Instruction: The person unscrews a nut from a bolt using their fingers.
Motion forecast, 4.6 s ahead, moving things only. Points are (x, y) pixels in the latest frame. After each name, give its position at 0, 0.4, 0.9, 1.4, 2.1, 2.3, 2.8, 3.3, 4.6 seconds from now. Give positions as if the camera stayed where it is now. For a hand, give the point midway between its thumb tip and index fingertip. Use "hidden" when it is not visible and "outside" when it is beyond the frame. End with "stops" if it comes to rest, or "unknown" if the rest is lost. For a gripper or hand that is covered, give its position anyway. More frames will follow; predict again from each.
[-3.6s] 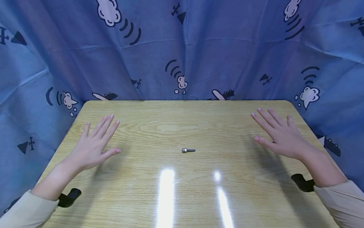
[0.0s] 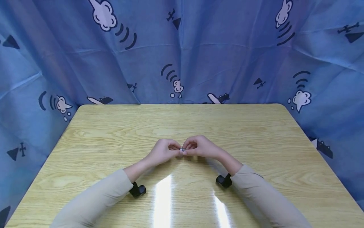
silver metal bolt: (184, 151) (185, 144) (185, 141) (185, 142) (186, 143) stops
small metal nut: (184, 151) (185, 144) (185, 141) (185, 142) (186, 143) (186, 143) (184, 144) hidden hidden
left hand: (189, 151) (190, 144) (191, 143) (190, 143) (190, 145) stops
right hand: (189, 152) (190, 141) (192, 139) (190, 140) stops

